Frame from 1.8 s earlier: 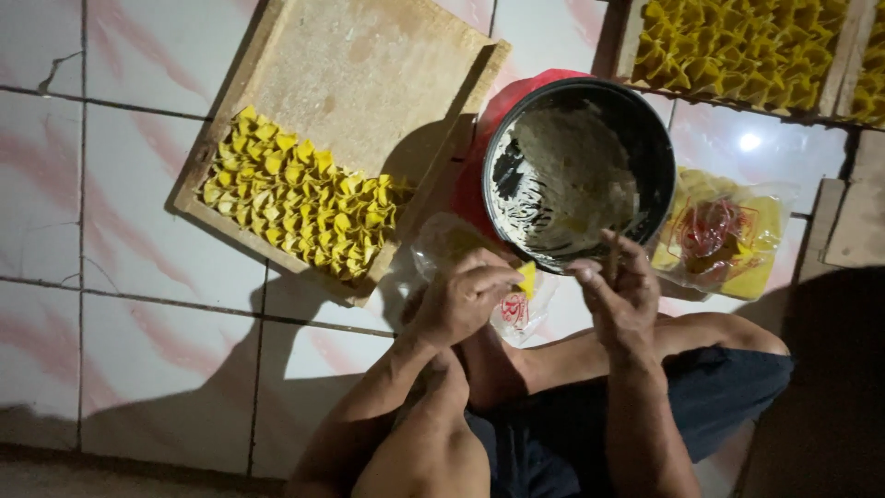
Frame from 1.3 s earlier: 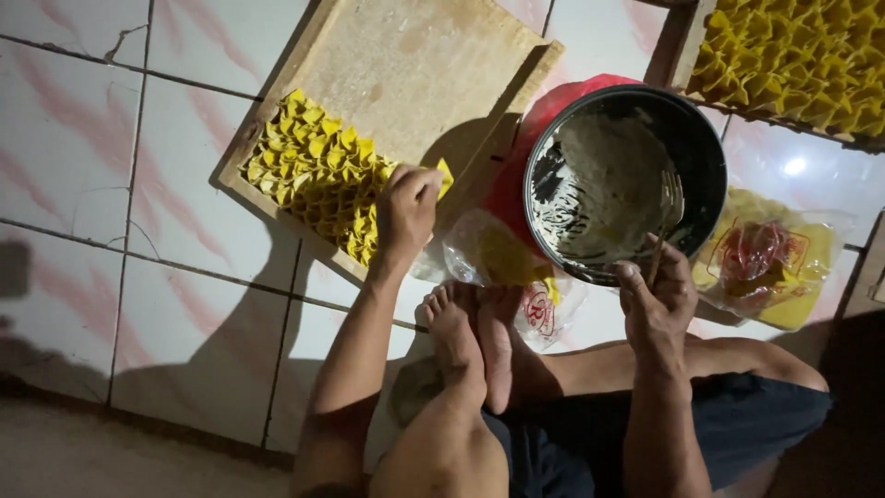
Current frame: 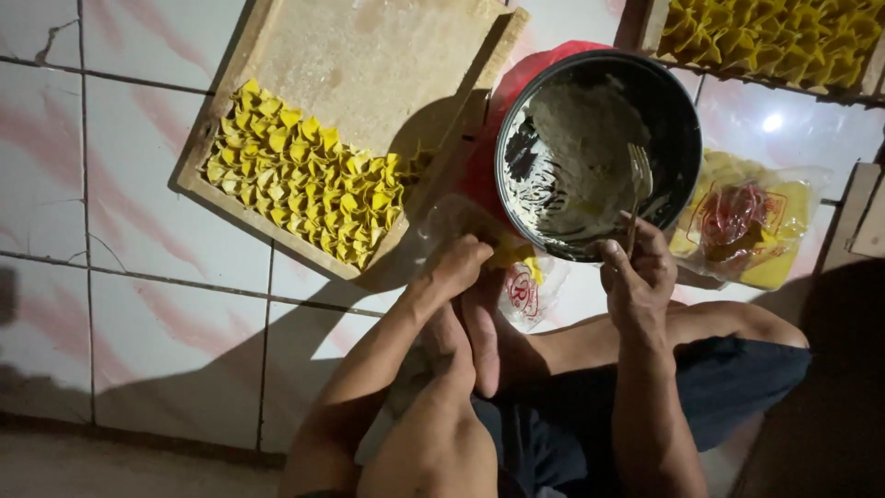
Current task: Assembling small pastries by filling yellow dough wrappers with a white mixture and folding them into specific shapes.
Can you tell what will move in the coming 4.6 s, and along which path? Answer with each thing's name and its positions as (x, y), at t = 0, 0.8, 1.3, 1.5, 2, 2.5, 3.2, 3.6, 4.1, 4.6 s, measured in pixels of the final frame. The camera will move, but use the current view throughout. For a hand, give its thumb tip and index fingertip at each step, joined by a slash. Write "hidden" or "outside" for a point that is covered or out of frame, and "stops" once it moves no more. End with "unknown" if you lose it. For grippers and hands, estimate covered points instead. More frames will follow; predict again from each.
metal fork: (637, 198) (654, 203) hidden hidden hidden (606, 208) (587, 236) (580, 235) (612, 203) (652, 198)
yellow pastry wrapper: hidden hidden (492, 263) (502, 254) (497, 233) (484, 224) (526, 198) (539, 210) (544, 221) (577, 244)
left hand: (489, 257)/(485, 264) (491, 256)/(474, 262) (489, 251)/(494, 252) (505, 250)/(497, 267) (494, 226)/(496, 242) (469, 214)/(479, 212) (491, 176)/(505, 179) (518, 196)/(535, 207) (520, 195)/(528, 201) (578, 224)/(579, 247)
right hand: (607, 239)/(626, 212) (642, 246)/(645, 217) (658, 229)/(662, 225) (653, 227)/(655, 241) (634, 217)/(638, 225) (652, 221)/(644, 210) (598, 266)/(596, 251) (602, 267)/(597, 246) (607, 246)/(610, 234) (596, 241)/(602, 233)

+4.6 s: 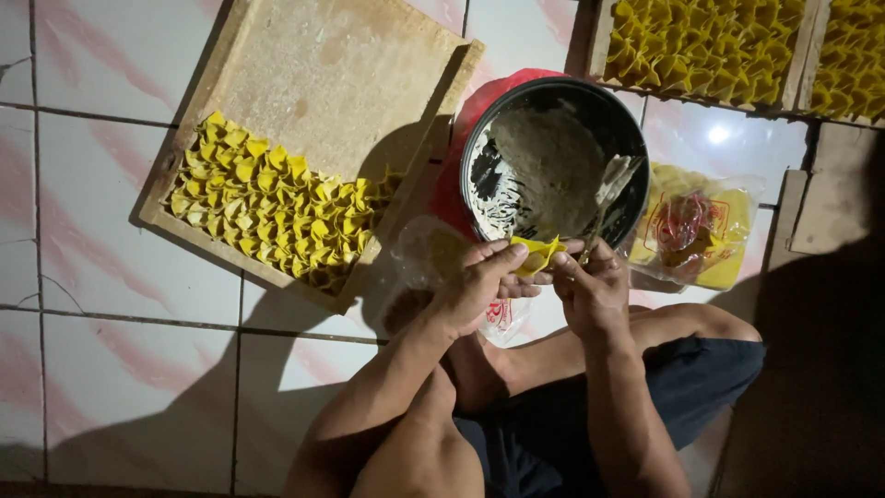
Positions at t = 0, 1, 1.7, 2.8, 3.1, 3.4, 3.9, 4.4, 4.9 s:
yellow pastry wrapper: (536, 256) (542, 266) (536, 263) (515, 258) (435, 220) (349, 176) (372, 166) hidden hidden
left hand: (534, 237)/(537, 259) (531, 265)/(535, 263) (529, 264)/(534, 258) (511, 274)/(511, 254) (444, 238)/(435, 223) (347, 179)/(342, 176) (365, 171)/(374, 162) (369, 182)/(371, 185) (441, 266)/(442, 273)
right hand: (556, 252)/(561, 245) (548, 265)/(563, 240) (547, 261)/(569, 226) (561, 257)/(575, 221) (574, 252)/(588, 219) (568, 251)/(583, 220) (568, 248)/(583, 221) (569, 243)/(579, 221) (578, 248)/(584, 232)

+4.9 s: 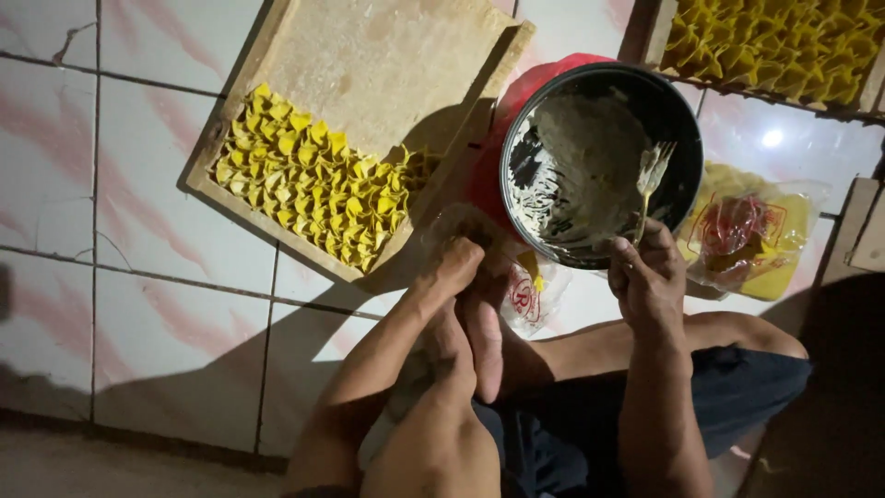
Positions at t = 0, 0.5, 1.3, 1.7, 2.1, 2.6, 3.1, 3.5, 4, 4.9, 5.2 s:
metal fork: (646, 198) (642, 196) hidden hidden (594, 221) (584, 229) (583, 229) (569, 252) (602, 226) (583, 239) (604, 227)
yellow pastry wrapper: hidden (473, 247) (489, 252) (490, 249) (479, 235) (534, 214) (532, 207) (523, 209) (528, 217) (508, 221) (508, 215)
left hand: (473, 251)/(473, 258) (482, 243)/(479, 245) (475, 243)/(487, 228) (478, 227)/(488, 221) (457, 217)/(468, 223) (498, 193)/(519, 194) (508, 184)/(520, 191) (497, 192)/(501, 190) (509, 193)/(518, 202) (488, 196)/(491, 196) (485, 192)/(494, 190)
right hand: (621, 241)/(629, 225) (618, 237)/(625, 220) (643, 224)/(645, 235) (625, 208)/(626, 216) (619, 229)/(618, 226) (601, 263)/(599, 244) (603, 272)/(602, 248) (602, 284)/(592, 266) (625, 273)/(621, 250) (608, 247)/(603, 243) (641, 251)/(632, 234)

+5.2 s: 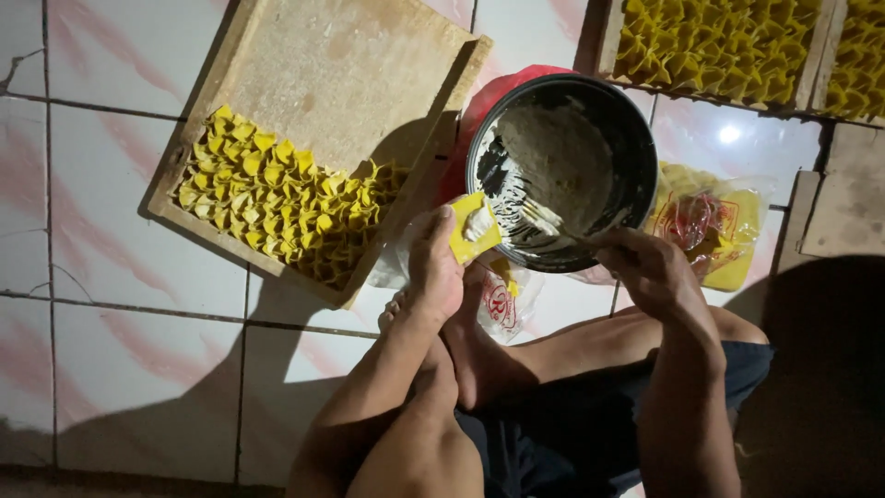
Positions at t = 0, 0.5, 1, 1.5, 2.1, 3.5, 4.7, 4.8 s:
metal fork: (567, 234) (544, 252) (546, 204) (562, 243) (560, 234) (629, 227) (623, 246) (623, 243)
yellow pastry wrapper: (473, 227) (490, 224) (458, 219) (454, 218) (461, 211) (538, 252) (546, 269) (545, 267)
left hand: (449, 206)/(459, 203) (457, 203)/(470, 207) (429, 195)/(441, 200) (427, 197)/(447, 195) (436, 190)/(455, 194) (526, 235)/(538, 243) (535, 267)/(537, 262) (536, 267)/(539, 259)
right hand: (603, 254)/(593, 239) (577, 288)/(567, 271) (568, 226)/(558, 209) (570, 249)/(583, 262) (604, 271)/(583, 242) (564, 251)/(570, 244) (551, 271)/(573, 237) (553, 269)/(577, 234)

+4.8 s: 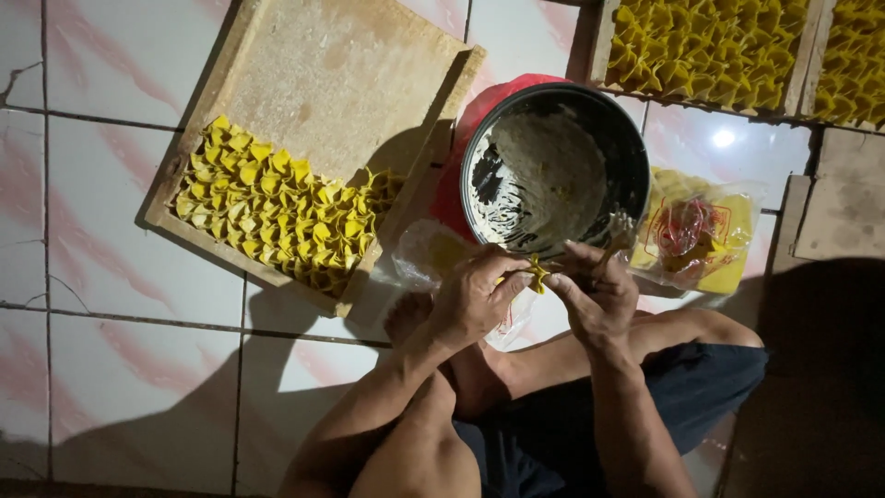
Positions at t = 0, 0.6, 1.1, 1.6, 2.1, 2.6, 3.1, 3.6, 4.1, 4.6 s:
metal fork: (613, 249) (607, 255) (597, 236) (586, 236) (572, 225) (571, 224) (595, 215) (596, 217) (602, 214) (605, 217)
yellow pastry wrapper: (536, 274) (531, 284) (526, 278) (523, 286) (513, 272) (511, 281) (333, 167) (328, 181) (322, 194) (322, 194)
left hand: (527, 274)/(530, 266) (525, 281)/(531, 277) (518, 279)/(520, 268) (515, 287)/(520, 275) (504, 279)/(501, 247) (501, 287)/(513, 279) (333, 177)/(338, 172) (353, 184)/(356, 177) (410, 229)/(416, 223) (438, 264)/(443, 286)
right hand: (544, 276)/(567, 241) (540, 280)/(570, 238) (536, 284)/(572, 229) (532, 285)/(563, 234) (536, 280)/(564, 227) (534, 276)/(558, 228) (557, 258)/(580, 221) (560, 257)/(583, 221) (570, 252)/(588, 222) (574, 255)/(588, 225)

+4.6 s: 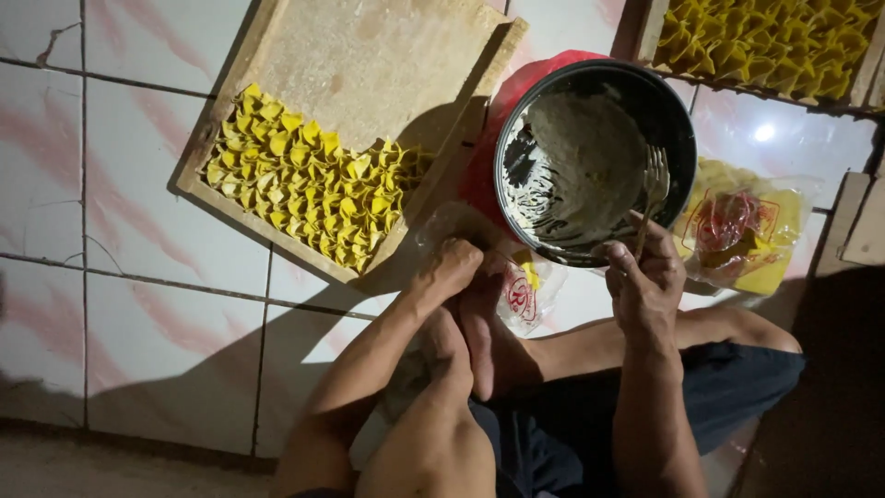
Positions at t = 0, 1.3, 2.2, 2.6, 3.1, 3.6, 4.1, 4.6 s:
metal fork: (650, 205) (562, 237) (583, 235) (590, 234) (604, 239) (560, 259) (556, 256) (592, 261)
yellow pastry wrapper: hidden (471, 250) (490, 259) (488, 249) (496, 233) (522, 234) (524, 233) (498, 227)
left hand: (466, 246)/(470, 268) (453, 243)/(458, 221) (481, 243)/(489, 236) (478, 229)/(492, 229) (480, 223)/(490, 213) (495, 202)/(507, 209) (498, 209)/(513, 222) (463, 200)/(467, 209)
right hand: (614, 243)/(631, 212) (569, 268)/(562, 245) (632, 235)/(632, 242) (628, 241)/(635, 251) (659, 264)/(638, 237) (566, 287)/(571, 265) (577, 286)/(570, 266) (637, 270)/(618, 260)

